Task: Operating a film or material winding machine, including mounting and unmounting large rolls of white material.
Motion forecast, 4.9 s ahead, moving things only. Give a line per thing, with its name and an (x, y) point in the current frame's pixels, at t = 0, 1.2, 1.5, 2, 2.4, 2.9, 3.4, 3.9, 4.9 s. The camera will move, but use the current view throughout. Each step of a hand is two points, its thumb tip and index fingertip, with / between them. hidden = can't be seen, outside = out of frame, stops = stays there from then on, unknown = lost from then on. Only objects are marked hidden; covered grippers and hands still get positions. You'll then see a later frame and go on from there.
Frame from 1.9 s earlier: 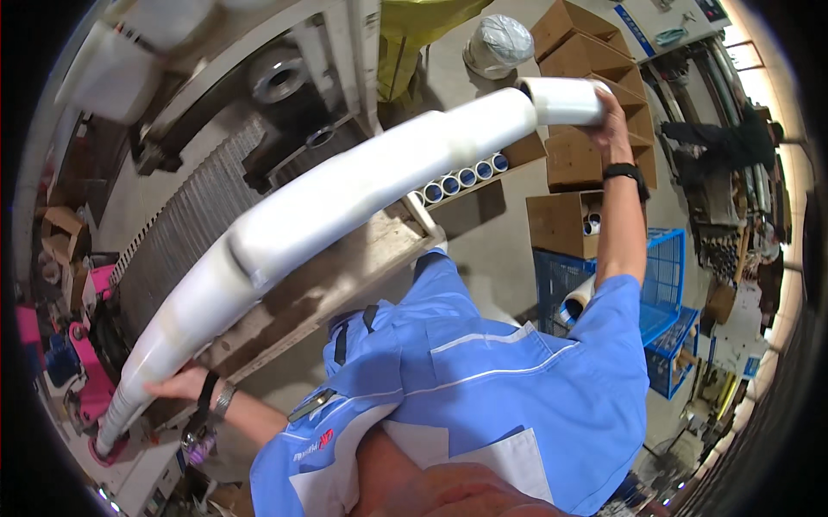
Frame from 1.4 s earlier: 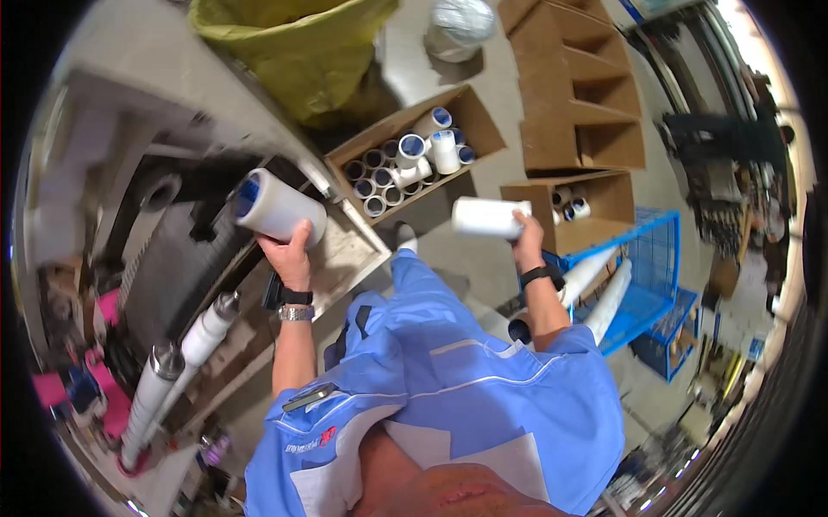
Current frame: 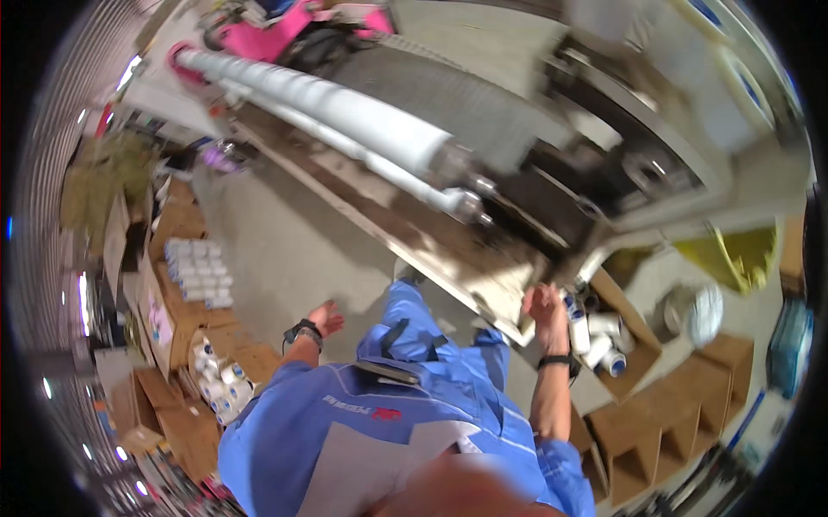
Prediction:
row of cut white film rolls: hidden hidden hidden hidden hidden hidden hidden (247, 29) (322, 85)
row of cut white film rolls: hidden hidden hidden hidden hidden hidden (294, 72) (294, 72) (350, 135)
cardboard core end piece: hidden hidden hidden hidden hidden hidden hidden (177, 60) (200, 63)
cardboard core end piece: hidden hidden hidden hidden hidden hidden hidden (186, 82) (213, 81)
left hand: (330, 300)/(335, 306) (265, 132)/(273, 131) (296, 139)/(308, 135) (555, 285)/(557, 276) (497, 289)/(501, 274) (279, 312)/(272, 303) (268, 304)/(271, 308) (229, 224)/(232, 227) (242, 84)/(251, 86)
right hand: (554, 285)/(538, 289) (507, 227)/(487, 215) (567, 281)/(565, 275) (640, 374)/(640, 371) (669, 285)/(656, 287) (330, 206)/(338, 200) (176, 85)/(175, 70) (183, 64)/(184, 49) (209, 74)/(202, 62)

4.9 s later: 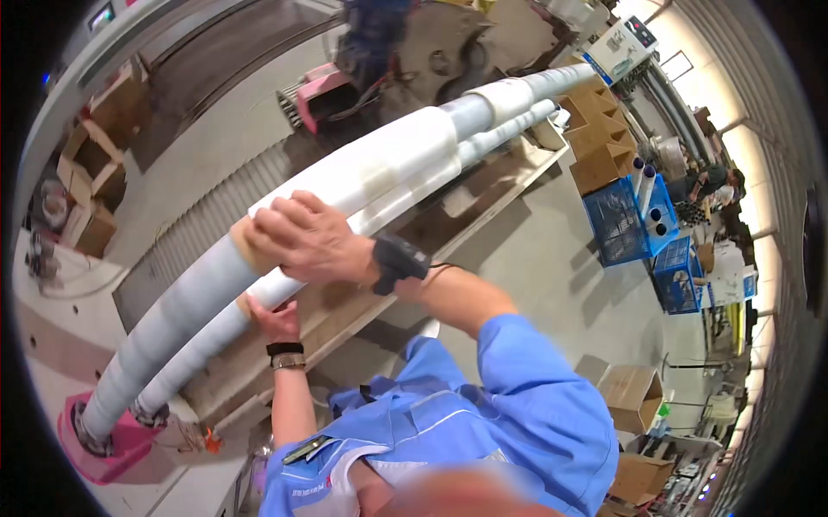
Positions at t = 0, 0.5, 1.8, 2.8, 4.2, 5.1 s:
row of cut white film rolls: (369, 165) (493, 95) (541, 131) stops
row of cut white film rolls: (369, 222) (442, 159) hidden hidden hidden hidden
cardboard core end piece: (246, 243) (496, 97) (574, 115) hidden hidden hidden
cardboard core end piece: (246, 305) (433, 171) (566, 99) hidden hidden hidden
long white film roll: hidden hidden hidden (655, 175) (651, 122) (599, 82)
left hand: (240, 300)/(257, 285) (384, 193)/(384, 188) (545, 118)/(539, 125) (613, 142)/(602, 143) (655, 93)/(638, 79) (571, 86)/(554, 79)
right hand: (285, 250)/(256, 228) (494, 112)/(497, 94) (573, 120)/(572, 113) (650, 182)/(646, 184) (639, 169)/(626, 169) (622, 84)/(611, 82)

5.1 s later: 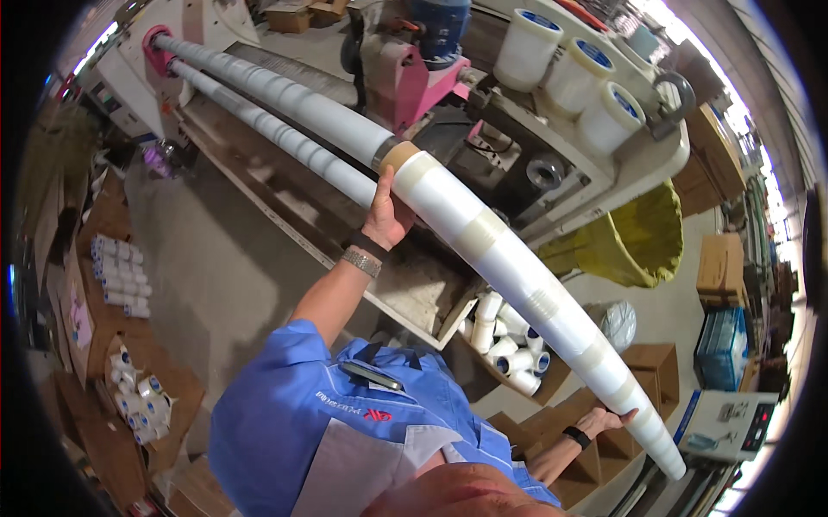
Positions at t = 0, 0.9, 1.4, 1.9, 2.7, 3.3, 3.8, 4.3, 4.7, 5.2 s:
long white film roll: (537, 297) (404, 174) hidden hidden (268, 84) (268, 84) (268, 84) (227, 66) (206, 65) (229, 63)
long white film roll: (468, 516) (468, 516) outside (471, 507) (467, 410) (494, 300) (479, 291) (283, 159) (249, 143) (257, 127)
left hand: (381, 168)/(412, 164) (254, 109)/(250, 111) (433, 454)/(461, 447) (442, 461)/(472, 460) (412, 258)/(419, 271) (364, 201)/(386, 210) (309, 182)/(309, 171) (285, 159)/(285, 161) (258, 139)/(261, 139) (240, 110)/(241, 113)
right hand: (636, 410)/(635, 393) (482, 416)/(479, 412) (442, 482)/(443, 478) (467, 487)/(464, 472) (505, 485)/(504, 471) (561, 341)/(551, 336) (428, 258)/(419, 256) (364, 158)/(376, 144) (323, 127)/(340, 121) (342, 138)/(352, 135)

